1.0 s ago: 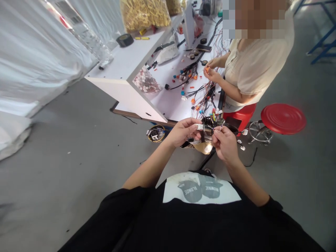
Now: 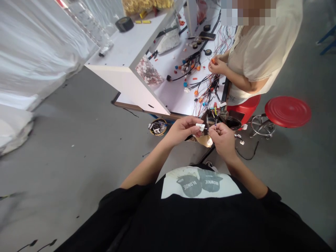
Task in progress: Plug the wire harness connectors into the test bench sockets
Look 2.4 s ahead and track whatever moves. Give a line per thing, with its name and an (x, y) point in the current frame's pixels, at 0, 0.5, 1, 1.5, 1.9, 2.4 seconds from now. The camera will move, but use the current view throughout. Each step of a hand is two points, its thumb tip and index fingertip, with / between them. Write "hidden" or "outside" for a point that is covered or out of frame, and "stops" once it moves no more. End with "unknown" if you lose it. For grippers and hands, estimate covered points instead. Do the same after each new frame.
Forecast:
black wire harness with colored connectors: (216, 125) (213, 126) (209, 127) (205, 131) (207, 130) (220, 131)
small white plastic connector: (200, 127) (198, 130) (194, 134) (188, 141) (190, 140) (196, 138)
left hand: (201, 128)/(202, 124) (199, 132)/(199, 127) (194, 135)/(195, 131) (188, 141)/(188, 138) (190, 141)/(190, 138) (195, 137)/(193, 135)
right hand: (210, 129)/(211, 132) (204, 132)/(205, 135) (199, 135)/(201, 138) (194, 141)/(196, 145) (196, 140)/(198, 144) (211, 137)/(211, 140)

